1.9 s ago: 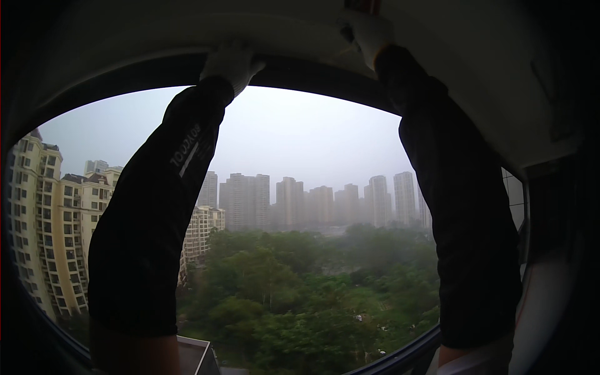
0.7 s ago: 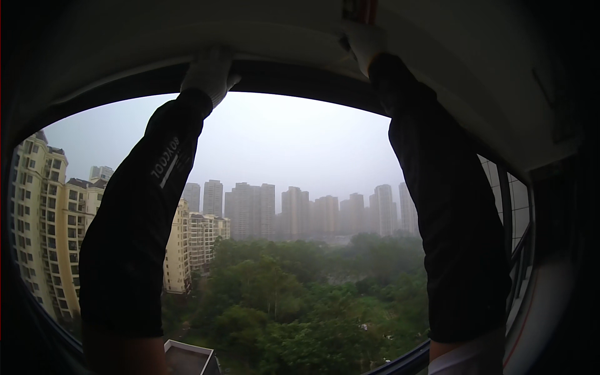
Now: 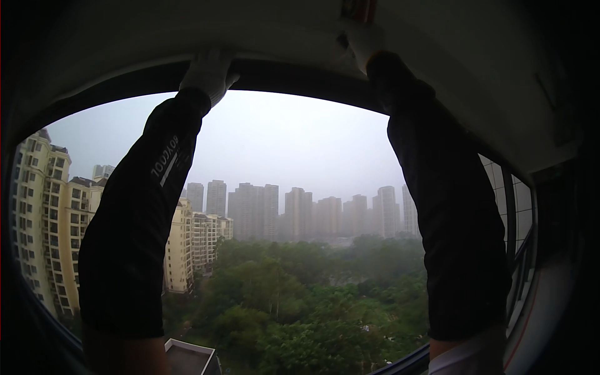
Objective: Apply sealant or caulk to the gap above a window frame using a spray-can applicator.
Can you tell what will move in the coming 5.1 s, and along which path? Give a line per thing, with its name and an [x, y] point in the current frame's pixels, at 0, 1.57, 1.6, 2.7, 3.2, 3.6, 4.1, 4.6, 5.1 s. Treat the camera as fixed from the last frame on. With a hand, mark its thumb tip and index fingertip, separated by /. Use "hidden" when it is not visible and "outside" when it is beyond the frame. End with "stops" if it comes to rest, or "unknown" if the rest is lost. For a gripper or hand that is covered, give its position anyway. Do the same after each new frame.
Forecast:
red foam sealant spray can: [358, 11] [336, 3] [336, 3] [323, 2] [317, 1] [319, 1] outside outside [328, 3]
left hand: [233, 72]/[232, 46] [241, 72]/[241, 48] [241, 72]/[240, 48] [237, 79]/[235, 53] [237, 77]/[229, 49] [236, 77]/[229, 49] [234, 73]/[228, 47] [232, 77]/[227, 50] [225, 75]/[217, 48]
right hand: [337, 17]/[337, 24] [315, 10]/[317, 18] [315, 10]/[317, 18] [299, 7]/[303, 16] [291, 6]/[296, 14] [295, 5]/[299, 12] [299, 6]/[304, 13] [301, 9]/[303, 18] [305, 11]/[307, 19]

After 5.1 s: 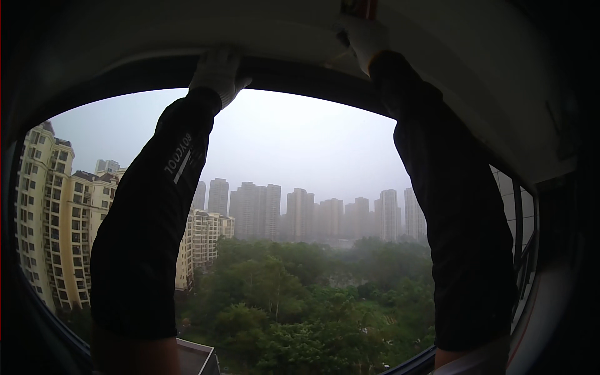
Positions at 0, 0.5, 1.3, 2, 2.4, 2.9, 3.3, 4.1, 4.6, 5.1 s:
red foam sealant spray can: [359, 9] [363, 10] outside [350, 4] [351, 3] [354, 3] outside outside outside outside
right hand: [336, 15]/[337, 24] [338, 17]/[339, 24] [331, 12]/[332, 21] [326, 13]/[330, 18] [330, 8]/[335, 14] [331, 13]/[334, 19] [325, 11]/[328, 21] [314, 10]/[318, 17] [312, 3]/[316, 7] [301, 2]/[305, 10]

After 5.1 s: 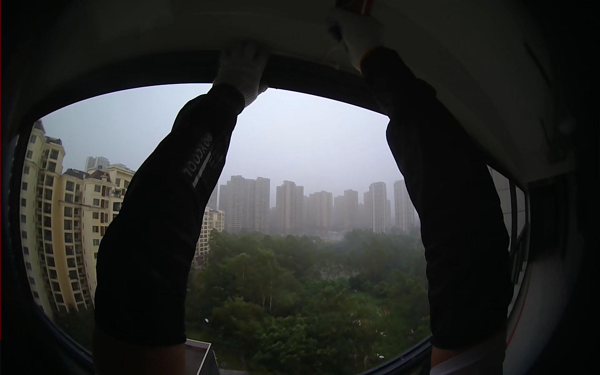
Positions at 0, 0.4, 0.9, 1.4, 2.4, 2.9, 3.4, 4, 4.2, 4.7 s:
red foam sealant spray can: [354, 7] [342, 5] [337, 2] outside outside outside outside outside outside outside
left hand: [264, 80]/[268, 46] [263, 82]/[268, 47] [261, 82]/[266, 43] [263, 83]/[268, 45] [268, 111]/[270, 73] outside outside outside stops
right hand: [331, 11]/[333, 18] [315, 5]/[316, 13] outside/[310, 6] outside/[309, 5] outside outside outside outside outside outside

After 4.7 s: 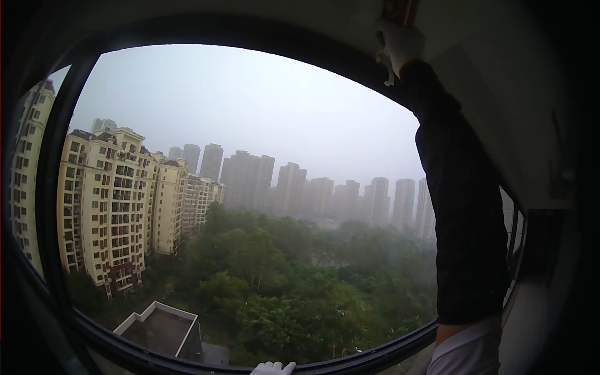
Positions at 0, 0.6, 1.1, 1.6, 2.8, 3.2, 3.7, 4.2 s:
red foam sealant spray can: [400, 12] outside outside outside outside outside hidden hidden
left hand: outside/[291, 364] outside/[279, 363] [171, 370]/[165, 338] outside/[160, 349] outside/[167, 348] outside/[166, 346] [166, 366]/[156, 345] outside
right hand: [376, 24]/[380, 29] outside outside outside outside outside unknown

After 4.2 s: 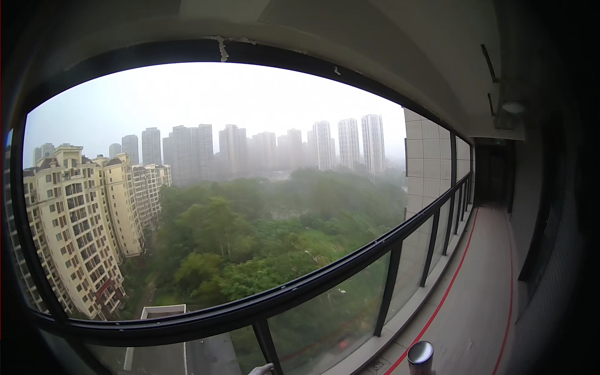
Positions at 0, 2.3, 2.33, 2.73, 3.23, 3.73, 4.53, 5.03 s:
red foam sealant spray can: [420, 360] outside outside outside hidden hidden hidden hidden
right hand: outside/[424, 373] outside outside unknown

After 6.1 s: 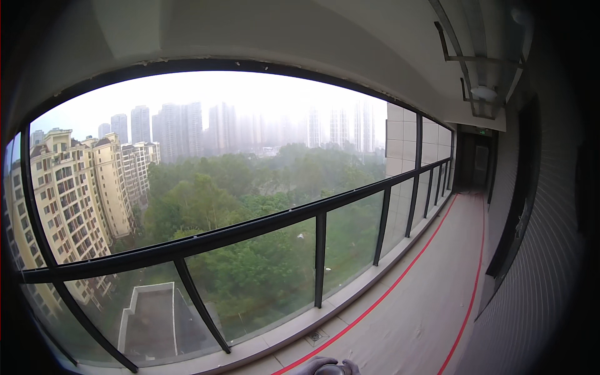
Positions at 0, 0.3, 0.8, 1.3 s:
red foam sealant spray can: [332, 370] [375, 332] [411, 264] [430, 140]
left hand: outside/[335, 361] [386, 338]/[381, 312] [392, 253]/[383, 232] [322, 219]/[316, 209]
right hand: [334, 374]/[343, 362] [360, 336]/[364, 328] [389, 275]/[393, 267] [407, 156]/[407, 151]

